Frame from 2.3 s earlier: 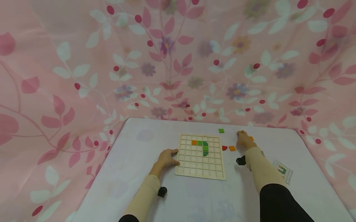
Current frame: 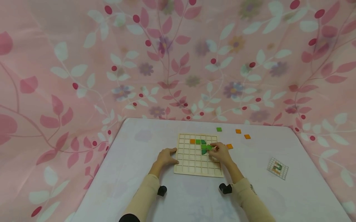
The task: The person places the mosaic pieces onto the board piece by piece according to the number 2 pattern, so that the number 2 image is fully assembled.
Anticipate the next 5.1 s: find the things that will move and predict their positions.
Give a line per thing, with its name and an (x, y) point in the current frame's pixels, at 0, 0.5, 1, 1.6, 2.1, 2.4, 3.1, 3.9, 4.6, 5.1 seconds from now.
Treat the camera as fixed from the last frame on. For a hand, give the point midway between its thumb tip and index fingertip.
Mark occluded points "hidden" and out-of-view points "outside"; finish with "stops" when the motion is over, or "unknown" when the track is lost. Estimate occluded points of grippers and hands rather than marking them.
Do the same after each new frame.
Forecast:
light green square tile: (209, 147) (201, 151) (198, 152) stops
red quarter-circle tile: (222, 146) (222, 146) (222, 146) (222, 146) (222, 146) (222, 146) (222, 146) (222, 146) (229, 151) (226, 153)
orange square tile: (229, 146) (229, 146) (229, 146) (229, 146) (229, 146) (229, 146) (229, 146) hidden hidden (231, 161)
right hand: (210, 150) (200, 153) (196, 152) (197, 153) (210, 148) (223, 148) (230, 147) (220, 147) (229, 151) (226, 154)

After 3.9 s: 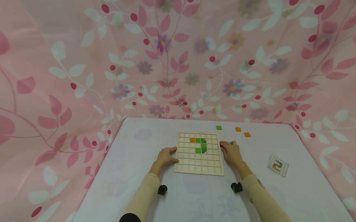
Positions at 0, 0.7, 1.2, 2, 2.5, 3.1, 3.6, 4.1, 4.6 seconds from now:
red quarter-circle tile: (222, 145) (229, 149) (226, 151) (226, 151) (208, 148) (193, 150) stops
right hand: (220, 146) (229, 150) (226, 152) (225, 153) (207, 149) (192, 153) stops

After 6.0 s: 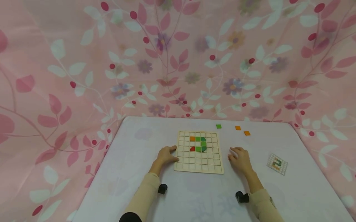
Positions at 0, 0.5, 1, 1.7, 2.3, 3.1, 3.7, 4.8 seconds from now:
orange square tile: hidden (232, 157) (234, 148) hidden hidden (237, 146) stops
light green square tile: (219, 126) (219, 126) (219, 126) (217, 126) (220, 129) (222, 148) (193, 152) (191, 154)
right hand: (229, 153) (233, 158) (234, 148) (217, 132) (220, 134) (220, 148) (191, 153) (190, 157)

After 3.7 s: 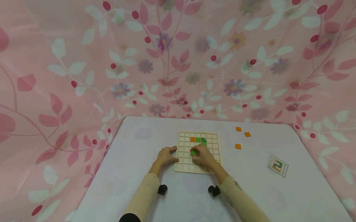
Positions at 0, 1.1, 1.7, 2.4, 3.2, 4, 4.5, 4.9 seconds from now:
orange square tile: (239, 129) (239, 129) (239, 129) (237, 129) hidden (234, 132) (231, 133) (228, 141)
right hand: (191, 154) (190, 158) (227, 142) (235, 135) (236, 134) (235, 134) (231, 135) (229, 142)

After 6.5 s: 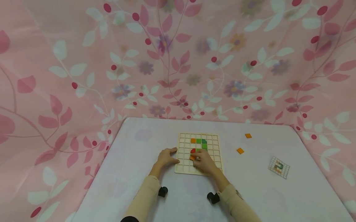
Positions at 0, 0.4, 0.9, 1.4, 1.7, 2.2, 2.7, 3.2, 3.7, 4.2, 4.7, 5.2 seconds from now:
orange square tile: (240, 150) (240, 150) (240, 150) (240, 150) (240, 150) (240, 150) (240, 150) (240, 150) (240, 150) (239, 152) (238, 153) (229, 154)
right hand: (192, 159) (188, 158) (187, 160) (187, 163) (187, 163) (187, 162) (188, 163) (191, 164) (195, 161) (234, 149) (237, 155) (228, 155)

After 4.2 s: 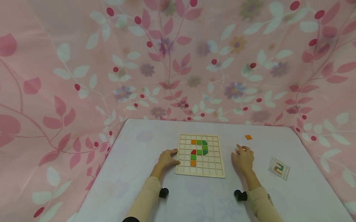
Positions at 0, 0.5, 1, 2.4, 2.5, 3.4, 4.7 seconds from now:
orange square tile: (239, 153) (238, 154) (230, 154) (196, 163) (195, 163) (198, 164) (200, 164)
right hand: (234, 150) (238, 156) (228, 156) (192, 166) (191, 167) (195, 166) (247, 141)

